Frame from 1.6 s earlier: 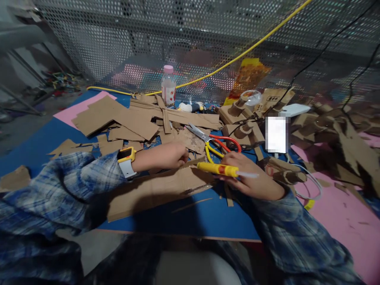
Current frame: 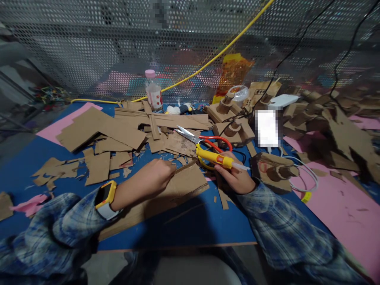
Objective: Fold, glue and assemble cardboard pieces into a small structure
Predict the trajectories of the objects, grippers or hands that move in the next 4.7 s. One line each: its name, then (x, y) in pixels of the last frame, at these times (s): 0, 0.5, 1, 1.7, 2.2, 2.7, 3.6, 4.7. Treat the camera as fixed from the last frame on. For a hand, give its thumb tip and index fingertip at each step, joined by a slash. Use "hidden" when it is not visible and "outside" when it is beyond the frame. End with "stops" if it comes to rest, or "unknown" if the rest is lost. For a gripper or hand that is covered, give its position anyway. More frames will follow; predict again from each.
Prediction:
yellow hot glue gun: (218, 159) (201, 146) stops
long creased cardboard piece with side strips: (161, 197) (161, 199) (159, 198) (161, 197) (160, 197) (159, 197) (160, 207) (151, 191)
left hand: (170, 173)/(169, 179) (170, 174)/(170, 178) (171, 172)/(168, 177) (171, 172)/(167, 178) (171, 172)/(167, 177) (170, 174)/(166, 179) (172, 182)/(172, 187) (121, 205)/(110, 217)
right hand: (216, 166)/(214, 163) (201, 148)/(202, 152) unknown

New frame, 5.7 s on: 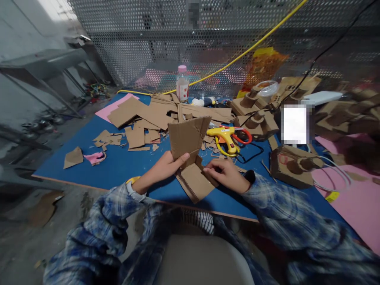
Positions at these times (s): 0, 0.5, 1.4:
red and yellow scissors: (221, 137) (221, 137) (230, 123)
long creased cardboard piece with side strips: (191, 157) (178, 144) (176, 152)
left hand: (190, 155)/(193, 152) (175, 129)/(178, 128) (173, 135)/(175, 143)
right hand: (204, 169)/(207, 175) (242, 138)/(242, 138) (251, 129)/(253, 116)

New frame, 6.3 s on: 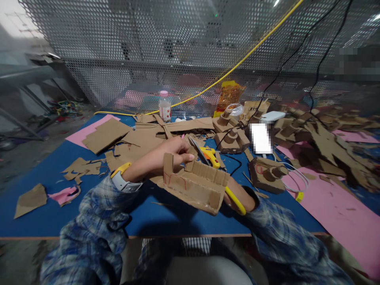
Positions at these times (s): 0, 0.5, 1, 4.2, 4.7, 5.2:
red and yellow scissors: hidden (215, 178) hidden hidden (220, 216) (220, 214)
long creased cardboard piece with side strips: (187, 180) (174, 186) (174, 193) (179, 213) stops
left hand: (195, 159)/(182, 163) (185, 166)/(173, 169) (185, 179)/(177, 177) (190, 198)/(187, 201) stops

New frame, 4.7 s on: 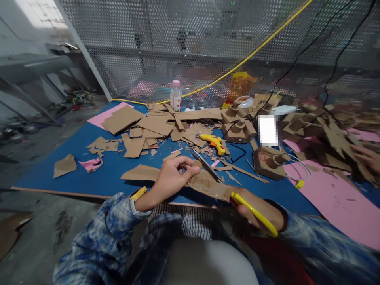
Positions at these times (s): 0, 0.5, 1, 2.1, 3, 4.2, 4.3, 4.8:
red and yellow scissors: (222, 184) (222, 183) (227, 181) (242, 169) (240, 171) (238, 171) (235, 170) (239, 170)
long creased cardboard piece with side strips: (187, 179) (188, 179) (185, 169) (200, 134) (204, 135) (185, 147) (180, 151) (192, 150)
left hand: (198, 168)/(195, 170) (198, 167)/(195, 171) (204, 167)/(201, 164) (207, 150)/(214, 149) (213, 150)/(213, 149) (184, 170)/(184, 170) (179, 174)/(179, 176) (186, 172)/(183, 169)
right hand: (243, 212)/(214, 200) (237, 211)/(214, 202) (237, 207)/(230, 207) (259, 201)/(235, 193) (259, 205)/(238, 202) (242, 187)/(248, 182) (241, 186)/(244, 177) (211, 174)/(203, 146)

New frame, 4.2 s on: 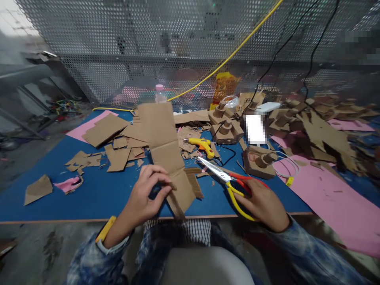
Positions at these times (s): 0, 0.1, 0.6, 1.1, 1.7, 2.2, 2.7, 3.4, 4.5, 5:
long creased cardboard piece with side strips: (167, 158) (164, 162) (177, 159) (193, 145) (185, 161) (186, 161) (189, 162) (188, 166) (187, 171) (188, 179)
left hand: (168, 184)/(169, 183) (164, 188)/(165, 189) (172, 184)/(168, 182) (181, 153)/(178, 141) (175, 160)/(175, 156) (175, 159)/(177, 158) (179, 164)/(178, 162) (183, 163)/(187, 158) (184, 163)/(187, 156) (186, 162)/(191, 160)
right hand: (233, 192)/(238, 185) (232, 190)/(235, 180) (199, 183)/(190, 153) (202, 156)/(199, 148) (198, 164)/(196, 159) (198, 165)/(197, 162) (196, 162)/(196, 161) (192, 164)/(193, 161) (195, 163)/(194, 163) (191, 160)/(194, 164)

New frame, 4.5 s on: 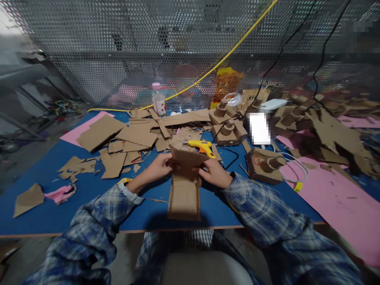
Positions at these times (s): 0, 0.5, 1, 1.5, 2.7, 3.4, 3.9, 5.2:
long creased cardboard piece with side strips: (186, 178) (187, 187) (184, 186) (185, 188) (183, 187) (188, 191) (188, 196) (195, 194)
left hand: (183, 169)/(186, 161) (185, 168)/(190, 166) (180, 164)/(187, 164) (184, 163)/(186, 167) (181, 168)/(186, 146) (188, 195)/(195, 162) (187, 173)/(198, 166) (200, 177)/(200, 173)
right hand: (195, 169)/(193, 169) (190, 166)/(194, 170) (191, 167)/(192, 169) (191, 167)/(193, 170) (200, 165)/(190, 162) (197, 176)/(195, 165) (199, 177)/(197, 174) (204, 168)/(202, 171)

